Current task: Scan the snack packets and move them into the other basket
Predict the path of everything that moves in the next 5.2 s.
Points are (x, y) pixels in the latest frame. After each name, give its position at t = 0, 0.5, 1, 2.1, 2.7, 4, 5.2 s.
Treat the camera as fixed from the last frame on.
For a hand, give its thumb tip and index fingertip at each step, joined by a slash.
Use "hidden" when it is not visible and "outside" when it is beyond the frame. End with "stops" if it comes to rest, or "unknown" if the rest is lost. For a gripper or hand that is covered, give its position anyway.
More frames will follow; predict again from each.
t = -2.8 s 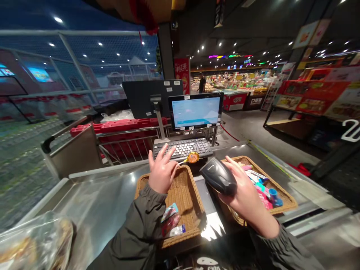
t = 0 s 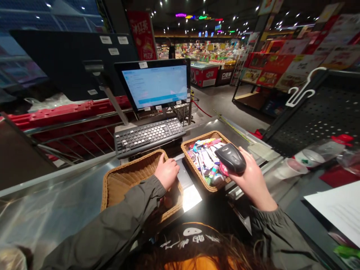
black barcode scanner: (231, 159) (242, 159) (244, 159) (194, 169) (176, 178) (172, 181) (227, 158)
teal and green candy tube: (210, 178) (209, 175) (209, 172) (158, 143) (131, 154) (158, 186) (164, 190)
left hand: (179, 169)/(179, 173) (217, 165)/(222, 160) (208, 168)/(211, 163) (148, 146)/(147, 150) (120, 158)/(123, 160) (154, 182)/(153, 182) (179, 164)/(177, 164)
right hand: (226, 168)/(230, 153) (238, 166)/(243, 153) (240, 168)/(244, 153) (197, 177)/(191, 159) (182, 186)/(171, 169) (179, 190)/(169, 176) (224, 168)/(227, 153)

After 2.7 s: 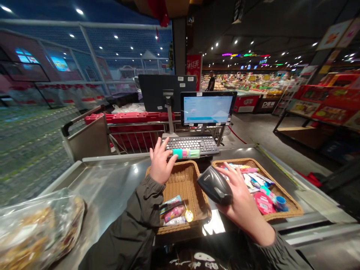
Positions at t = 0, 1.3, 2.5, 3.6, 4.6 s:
black barcode scanner: (215, 186) (208, 189) (268, 188) (281, 193) (218, 188)
teal and green candy tube: (186, 154) (185, 193) (188, 199) stops
white and blue stick packet: hidden hidden hidden (241, 164) (189, 154)
left hand: (176, 155)/(175, 158) (182, 188)/(181, 188) (211, 178)/(209, 178) (227, 166)/(227, 167) (178, 159)/(177, 161)
right hand: (218, 196)/(212, 176) (213, 200)/(206, 183) (264, 198)/(268, 183) (276, 200)/(283, 185) (221, 198)/(215, 179)

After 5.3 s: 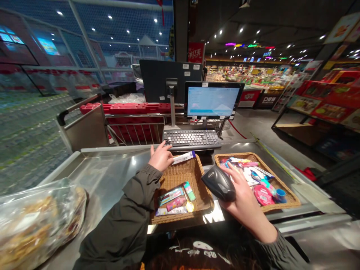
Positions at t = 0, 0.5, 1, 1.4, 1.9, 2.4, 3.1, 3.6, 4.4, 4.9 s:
black barcode scanner: (219, 184) (216, 184) (218, 184) (247, 187) (297, 195) (295, 191) (254, 176) (227, 175) (218, 176) (217, 177)
white and blue stick packet: (183, 158) (179, 173) (174, 185) stops
white and blue stick packet: hidden hidden hidden hidden hidden (249, 181) (227, 144) (200, 144) (181, 153) (176, 173)
left hand: (172, 159)/(172, 162) (171, 172)/(171, 173) (174, 180)/(173, 175) (192, 181)/(191, 174) (250, 185)/(242, 179) (251, 184)/(244, 181) (214, 144)/(215, 145) (187, 147)/(189, 147) (171, 158)/(174, 153) (169, 171)/(171, 170)
right hand: (223, 194)/(216, 177) (220, 194)/(214, 179) (222, 195)/(216, 179) (247, 198)/(246, 180) (291, 203)/(297, 188) (291, 199)/(295, 184) (253, 186)/(253, 166) (230, 186)/(225, 167) (221, 187)/(216, 169) (220, 189)/(216, 169)

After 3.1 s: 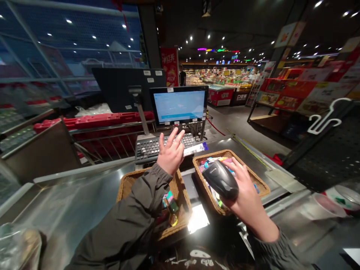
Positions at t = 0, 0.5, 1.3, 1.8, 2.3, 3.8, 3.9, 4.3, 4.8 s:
black barcode scanner: (220, 180) (195, 184) (186, 187) (186, 188) (191, 188) (254, 185) (253, 184) (238, 181) (193, 179)
white and blue stick packet: (195, 149) (165, 155) (150, 167) (152, 188) hidden hidden hidden hidden (148, 203)
pale pink rounded candy packet: hidden hidden hidden hidden hidden hidden hidden (200, 158) (156, 154)
left hand: (182, 152)/(184, 153) (154, 160)/(157, 159) (142, 174)/(144, 168) (144, 187)/(148, 184) (148, 196)/(150, 194) (215, 178)/(215, 179) (214, 176)/(213, 176) (189, 151)/(188, 157) (141, 151)/(143, 156)
right hand: (221, 190)/(218, 169) (199, 195)/(192, 176) (191, 199)/(183, 180) (191, 200)/(184, 180) (195, 201)/(189, 184) (252, 195)/(254, 178) (250, 194)/(253, 177) (237, 192)/(237, 172) (197, 189)/(191, 172)

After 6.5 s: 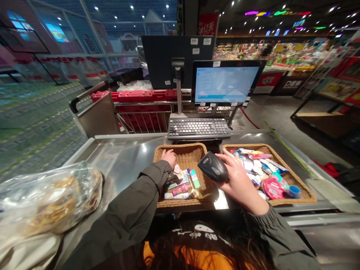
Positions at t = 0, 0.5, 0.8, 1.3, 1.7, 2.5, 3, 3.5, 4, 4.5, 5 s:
black barcode scanner: (213, 167) (227, 168) (282, 166) (289, 174) (290, 173) (237, 168) (219, 173) (217, 172) (215, 168) (219, 164) (260, 168)
white and purple stick packet: hidden hidden hidden hidden (247, 150) (207, 127) (196, 135) (188, 142) (182, 155) (181, 165) (179, 167)
left hand: (180, 158)/(180, 154) (183, 172)/(184, 169) (207, 168)/(211, 161) (237, 163)/(240, 164) (237, 160)/(238, 162) (186, 126)/(189, 129) (175, 132)/(178, 134) (171, 139)/(173, 141) (173, 150)/(175, 153) (174, 157)/(176, 159) (208, 159)/(209, 154)
right hand: (219, 179)/(212, 164) (232, 178)/(227, 163) (273, 176)/(281, 158) (282, 184)/(290, 167) (283, 182)/(288, 166) (238, 177)/(234, 158) (224, 183)/(215, 163) (221, 183)/(213, 165) (219, 179)/(213, 165) (222, 176)/(217, 161) (259, 178)/(261, 161)

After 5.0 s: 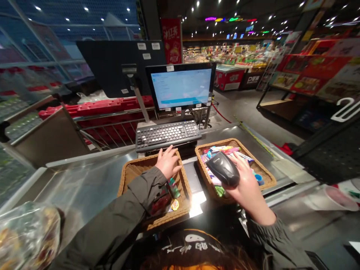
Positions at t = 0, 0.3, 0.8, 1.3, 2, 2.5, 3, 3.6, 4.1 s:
black barcode scanner: (223, 170) (248, 171) (251, 170) (252, 169) (207, 183) (185, 189) (174, 192) (175, 185) (178, 183)
pink and purple candy packet: hidden hidden hidden (215, 142) (154, 150) (122, 154) (110, 158) (136, 164) (155, 186)
left hand: (180, 167)/(180, 162) (206, 166)/(201, 155) (208, 159)/(207, 154) (203, 148)/(205, 141) (158, 153)/(161, 138) (134, 157)/(137, 142) (125, 159)/(128, 145) (142, 165)/(144, 157) (156, 187)/(157, 181)
right hand: (224, 180)/(222, 162) (243, 180)/(247, 163) (248, 181)/(250, 164) (247, 179)/(250, 159) (209, 191)/(202, 172) (189, 200)/(179, 180) (178, 203)/(167, 183) (181, 197)/(172, 180) (185, 194)/(176, 181)

